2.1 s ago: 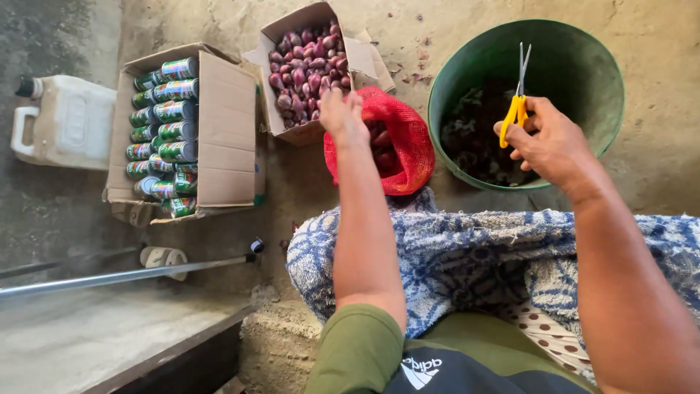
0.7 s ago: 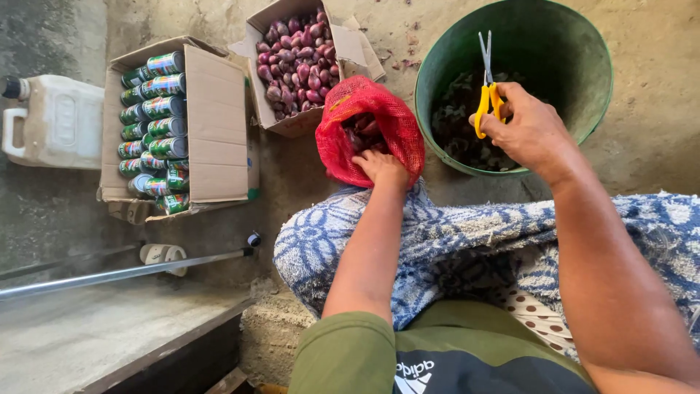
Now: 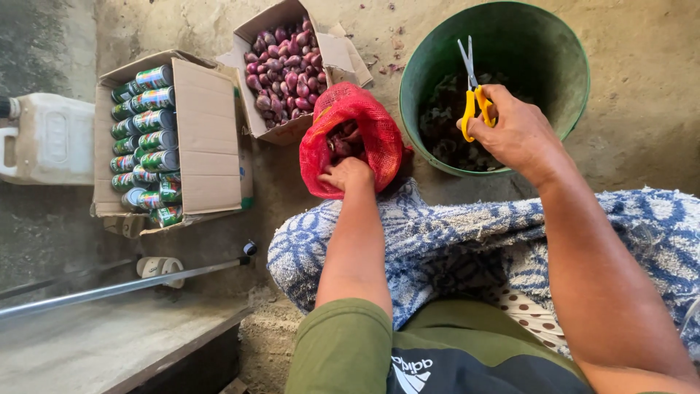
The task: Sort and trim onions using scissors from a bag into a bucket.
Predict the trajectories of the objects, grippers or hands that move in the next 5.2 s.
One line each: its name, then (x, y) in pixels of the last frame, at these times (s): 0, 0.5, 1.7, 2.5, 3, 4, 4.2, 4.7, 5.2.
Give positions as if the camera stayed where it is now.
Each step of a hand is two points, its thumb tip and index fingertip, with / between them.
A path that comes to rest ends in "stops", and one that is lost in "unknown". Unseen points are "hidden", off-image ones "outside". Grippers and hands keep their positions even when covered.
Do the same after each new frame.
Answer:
left hand: (355, 165)/(348, 167) (355, 159)/(348, 160) (426, 67)/(444, 47) (423, 64)/(447, 42) (427, 67)/(440, 44) (436, 75)/(434, 46) (435, 75)/(433, 47) stops
right hand: (467, 123)/(481, 92) (466, 125)/(480, 91) (469, 123)/(479, 83) (472, 121)/(463, 108) (466, 128)/(477, 95) (477, 117)/(480, 94) (461, 135)/(482, 99) (468, 126)/(475, 99) (457, 136)/(479, 92)

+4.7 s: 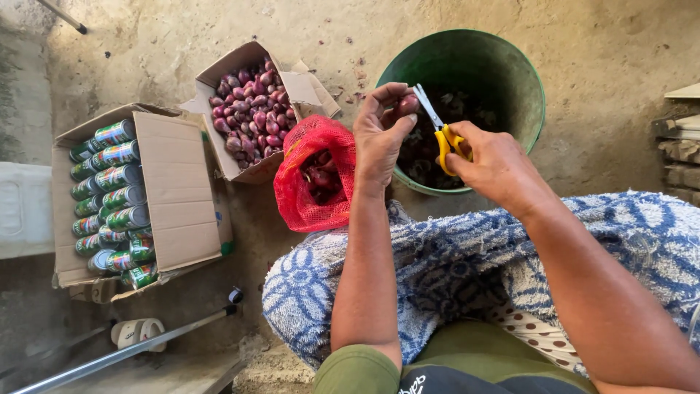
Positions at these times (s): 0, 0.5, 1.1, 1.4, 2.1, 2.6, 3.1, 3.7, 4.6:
yellow-handled scissors: (440, 129) (437, 129) (440, 131) (437, 132) (439, 129) (448, 116) (440, 125) (436, 129) (452, 112)
left hand: (412, 116)/(402, 88) (412, 111)/(400, 90) (412, 114)/(404, 94) (410, 113)/(398, 93) (413, 109)/(400, 91) (387, 100)/(400, 79) (386, 103)/(393, 89) (386, 107)/(385, 100) (400, 107)/(406, 97)
right hand: (448, 158)/(449, 131) (439, 168)/(453, 124) (450, 158)/(450, 133) (442, 156)/(433, 156) (448, 158)/(443, 140) (447, 157)/(464, 115) (447, 161)/(457, 120) (442, 166)/(451, 123) (452, 147)/(466, 113)

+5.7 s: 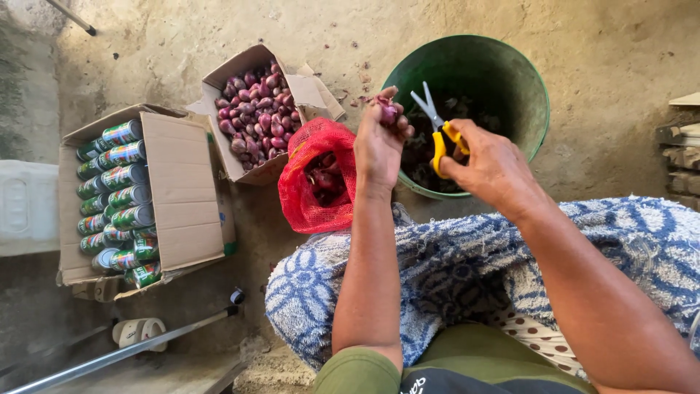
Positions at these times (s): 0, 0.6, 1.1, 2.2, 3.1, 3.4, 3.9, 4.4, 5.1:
small red onion: (387, 112) (398, 100) (406, 103) (407, 104) (407, 106) (407, 105) (408, 109) (403, 107) (415, 110)
left hand: (376, 105)/(390, 91) (394, 106)/(391, 89) (398, 105)/(401, 87) (409, 114)/(400, 91) (413, 115)/(403, 92) (406, 112)/(408, 88) (397, 113)/(409, 90) (406, 113)/(399, 93) (415, 119)/(411, 95)
right hand: (441, 163)/(453, 123) (436, 168)/(443, 137) (439, 162)/(442, 134) (434, 169)/(445, 134) (443, 162)/(446, 132) (446, 158)/(437, 138) (448, 154)/(438, 137) (438, 171)/(448, 137) (440, 158)/(445, 130)

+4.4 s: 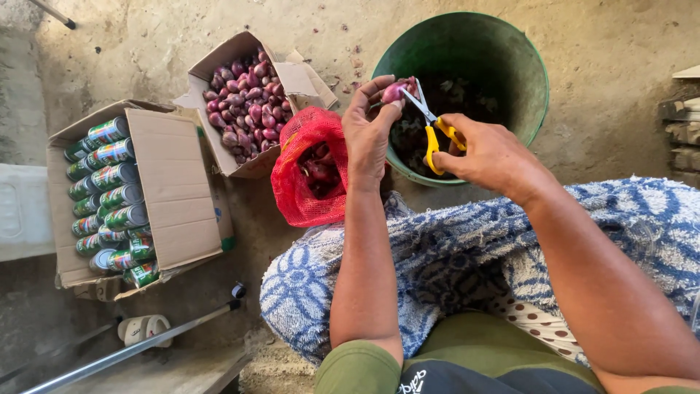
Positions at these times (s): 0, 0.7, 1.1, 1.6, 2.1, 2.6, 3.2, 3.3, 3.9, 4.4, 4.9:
yellow-handled scissors: (432, 121) (434, 114) (435, 115) (452, 100) (443, 100) (440, 96) (426, 112) (425, 112) (425, 112) (428, 112) (430, 116)
small red onion: (395, 94) (407, 97) (407, 98) (391, 95) (387, 91) (379, 93) (388, 91) (389, 91) (395, 87) (402, 100) (403, 100)
left hand: (398, 101)/(390, 79) (408, 106)/(402, 81) (399, 101)/(402, 86) (378, 99)/(390, 75) (377, 98)/(381, 64) (365, 97)/(375, 71) (372, 95)/(383, 74) (373, 95)/(385, 75) (379, 94)/(387, 73) (387, 96)/(396, 86) (389, 96)/(395, 87)
right hand: (432, 159)/(442, 123) (435, 145)/(439, 117) (438, 145)/(433, 125) (447, 142)/(468, 97) (444, 140)/(456, 95) (441, 137)/(449, 94) (430, 153)/(439, 102) (429, 153)/(439, 101) (430, 152)/(438, 106) (435, 150)/(438, 109) (434, 157)/(445, 109)

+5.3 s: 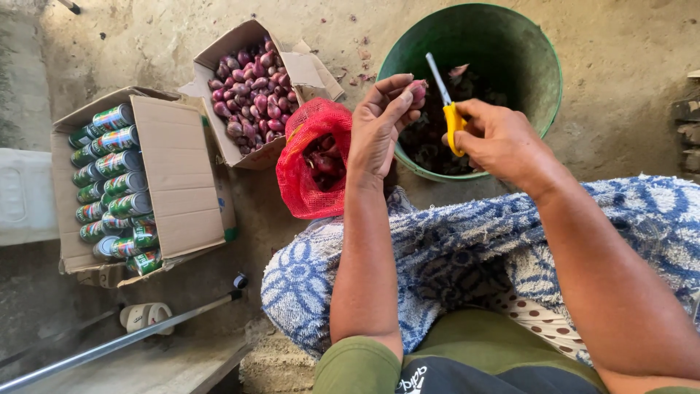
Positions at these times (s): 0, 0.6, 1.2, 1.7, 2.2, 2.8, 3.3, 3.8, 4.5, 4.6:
left hand: (406, 94)/(407, 78) (391, 88)/(408, 80) (401, 94)/(406, 75) (404, 96)/(405, 78) (406, 101)/(403, 78) (409, 104)/(394, 75) (409, 105)/(396, 78) (268, 105)/(261, 96) (341, 176)/(337, 174) (347, 180)/(343, 179)
right hand: (453, 135)/(447, 114) (445, 143)/(447, 104) (441, 150)/(450, 107) (447, 147)/(451, 114) (454, 138)/(458, 105) (451, 136)/(447, 116) (458, 140)/(457, 115) (464, 136)/(467, 107) (456, 140)/(456, 112) (455, 140)/(456, 111)

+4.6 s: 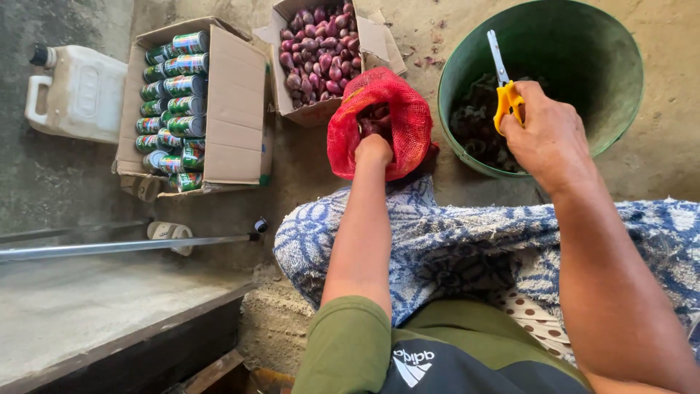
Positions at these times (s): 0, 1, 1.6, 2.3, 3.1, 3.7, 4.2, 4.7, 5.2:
yellow-handled scissors: (504, 84) (512, 86) (509, 90) (511, 90) (505, 91) (506, 90) (508, 89) (511, 89) (533, 68)
small dark red onion: hidden hidden hidden hidden hidden (358, 114) (357, 116) (362, 117) (400, 56)
left hand: (381, 147)/(377, 145) (372, 146)/(374, 149) (351, 141)/(346, 142) (350, 141)/(347, 143) (369, 140)/(364, 133) (353, 109)/(359, 108) (353, 101)/(365, 106) (362, 111)/(367, 109) (392, 58)/(400, 34)
right hand: (506, 116)/(515, 88) (512, 117)/(524, 87) (512, 119)/(519, 92) (514, 120)/(523, 92) (510, 122)/(517, 93) (508, 124)/(520, 94) (497, 132)/(521, 97) (502, 129)/(524, 93) (520, 110)/(545, 72)

